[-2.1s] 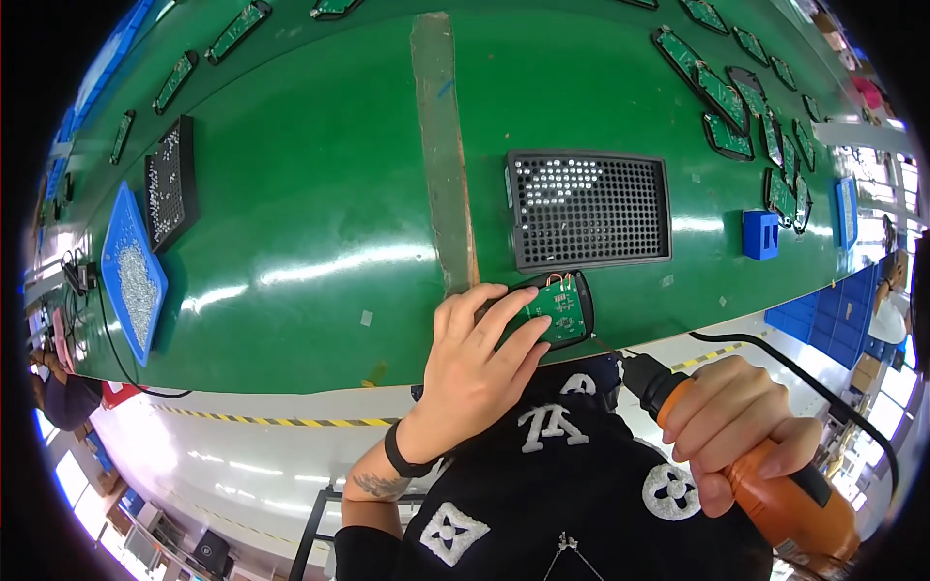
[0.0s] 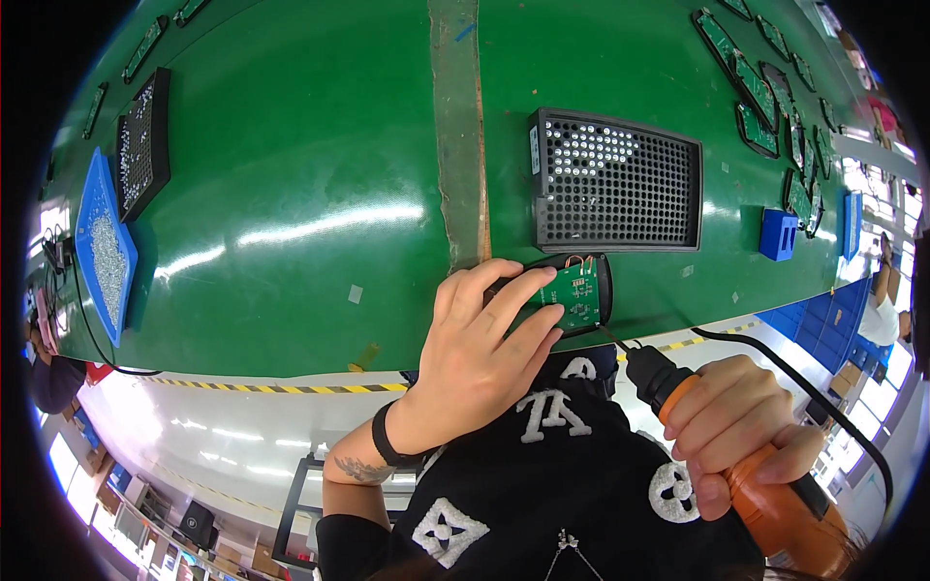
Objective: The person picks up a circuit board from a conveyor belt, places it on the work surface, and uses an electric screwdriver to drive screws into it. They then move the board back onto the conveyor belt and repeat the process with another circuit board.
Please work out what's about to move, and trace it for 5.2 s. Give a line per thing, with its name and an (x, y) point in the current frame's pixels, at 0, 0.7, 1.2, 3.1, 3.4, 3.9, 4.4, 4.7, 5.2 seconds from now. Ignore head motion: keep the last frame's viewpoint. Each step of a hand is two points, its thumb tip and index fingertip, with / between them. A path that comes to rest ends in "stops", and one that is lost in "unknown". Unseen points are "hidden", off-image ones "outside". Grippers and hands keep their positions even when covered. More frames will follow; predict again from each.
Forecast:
orange electric screwdriver: (748, 462) (827, 274) (818, 239) (795, 243) (815, 270) (708, 425) (689, 422) (681, 428) (626, 474)
green circuit board in black housing: hidden (553, 303) (535, 306) (522, 310) (519, 311) (499, 314) stops
right hand: (687, 483)/(766, 473) (854, 314)/(909, 264) (830, 219)/(884, 162) (824, 232)/(881, 181) unknown

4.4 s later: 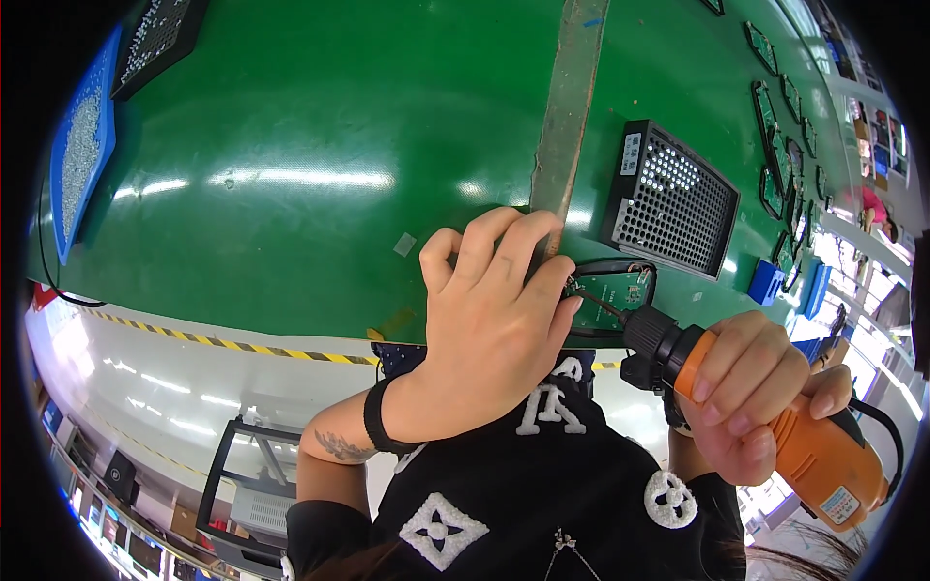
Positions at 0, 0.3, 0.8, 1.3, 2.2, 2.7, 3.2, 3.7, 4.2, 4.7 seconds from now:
orange electric screwdriver: (759, 410) (759, 412) (740, 444) (820, 432) (823, 431) (818, 432) (814, 429) (819, 421) (818, 436) (765, 487)
green circuit board in black housing: (602, 298) (602, 296) (603, 299) (662, 345) hidden hidden hidden hidden hidden hidden
green circuit board in black housing: hidden hidden hidden outside outside outside outside outside outside (631, 322)
left hand: (557, 305)/(562, 273) (560, 305)/(567, 274) (556, 306)/(563, 275) (576, 334)/(589, 292) (671, 336)/(693, 306) (679, 326)/(704, 326) (677, 330)/(700, 331) (716, 237)/(735, 182) outside (565, 371)/(608, 328)
right hand: (751, 440)/(842, 394) (747, 453)/(832, 409) (697, 483)/(787, 451) (826, 474)/(863, 436) (829, 453)/(857, 423) (825, 474)/(854, 431) (821, 476)/(850, 433) (828, 441)/(849, 418) (825, 451)/(840, 429) (756, 525)/(794, 497)

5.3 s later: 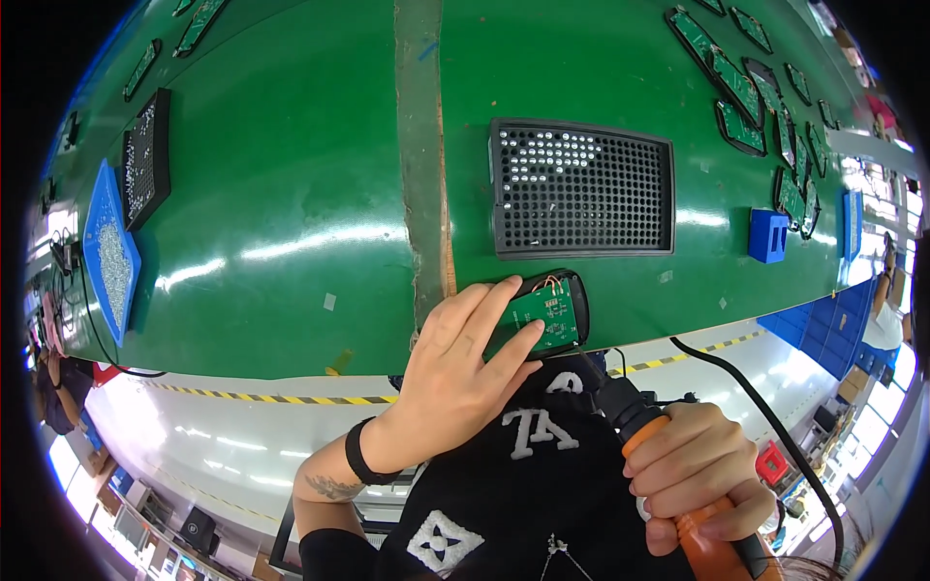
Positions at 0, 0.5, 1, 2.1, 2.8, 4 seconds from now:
orange electric screwdriver: (690, 494) (694, 484) (690, 483) (749, 438) (712, 261) (610, 477)
green circuit board in black housing: (538, 315) (538, 311) (538, 310) (530, 315) (506, 317) (494, 319)
left hand: (521, 365)/(531, 326) (518, 368)/(537, 327) (523, 359)/(531, 331) (531, 360)/(538, 333) (492, 349)/(477, 310) (494, 352)/(477, 312)
right hand: (637, 539)/(707, 522) (641, 538)/(714, 514) (635, 542)/(706, 521) (711, 503)/(810, 448) (735, 308)/(808, 190) (585, 547)/(727, 497)

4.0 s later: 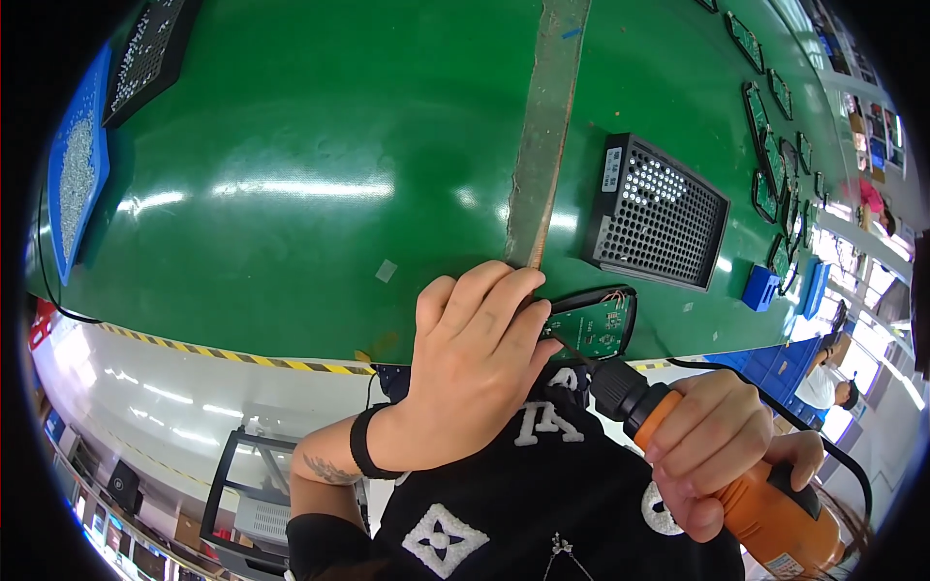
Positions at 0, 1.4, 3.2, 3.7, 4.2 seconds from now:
orange electric screwdriver: (719, 468) (722, 478) (703, 483) (728, 484) (722, 484)
right hand: (688, 526)/(806, 465) (689, 518)/(832, 447) (660, 535)/(774, 493) (710, 538)/(805, 490) (706, 538)/(802, 488)

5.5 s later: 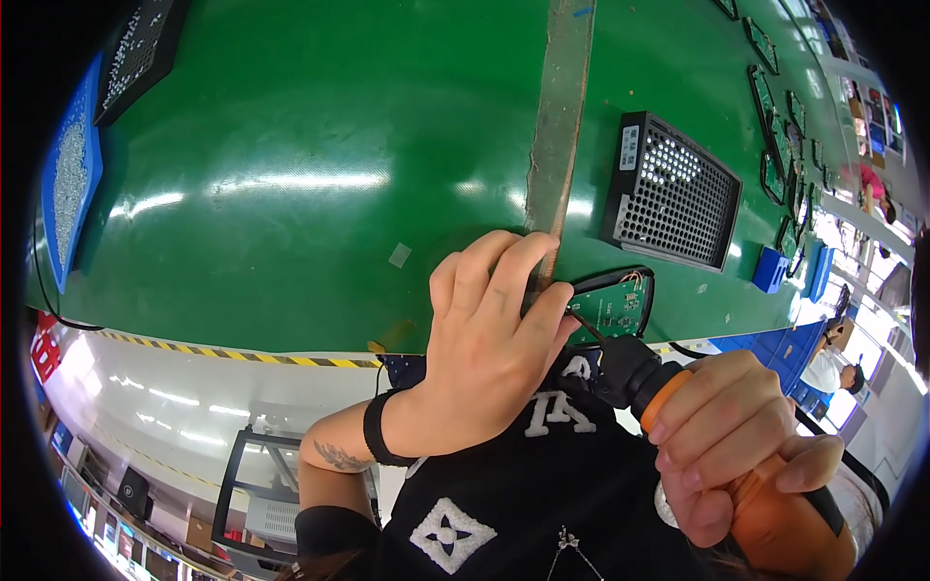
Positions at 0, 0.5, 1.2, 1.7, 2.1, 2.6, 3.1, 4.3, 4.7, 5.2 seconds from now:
orange electric screwdriver: (734, 458) (791, 459) (819, 377) (871, 357) (874, 288) (863, 267) (806, 442) (763, 450) (757, 449) (760, 460)
green circuit board in black housing: hidden outside outside outside (621, 329) (598, 297) stops
right hand: (690, 523)/(804, 472) (734, 491)/(830, 440) (830, 366)/(842, 335) (863, 311)/(887, 301) (859, 249)/(882, 231) (855, 240)/(880, 219) (798, 487)/(841, 454) (733, 484)/(799, 450) (714, 490)/(787, 461) (749, 511)/(801, 472)

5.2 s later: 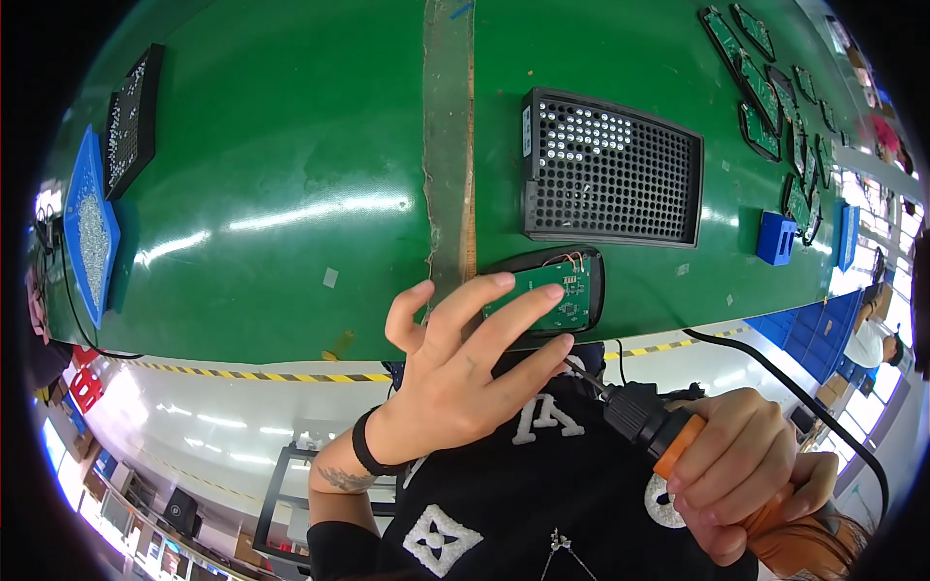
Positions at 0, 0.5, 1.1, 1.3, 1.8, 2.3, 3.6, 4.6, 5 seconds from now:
orange electric screwdriver: (734, 482) (734, 488) (740, 490) (743, 484) (728, 476) (725, 465) (719, 468) (786, 435) (836, 284)
left hand: (535, 365)/(558, 346) (541, 371)/(554, 358) (536, 377)/(551, 367) (539, 380)/(556, 368) (534, 332)/(550, 305) (537, 331)/(548, 308) unknown
right hand: (712, 546)/(791, 501) (718, 558)/(790, 512) (728, 558)/(799, 510) (734, 553)/(802, 505) (692, 524)/(770, 495) (692, 515)/(770, 485) (678, 528)/(762, 492) (768, 495)/(849, 459) unknown

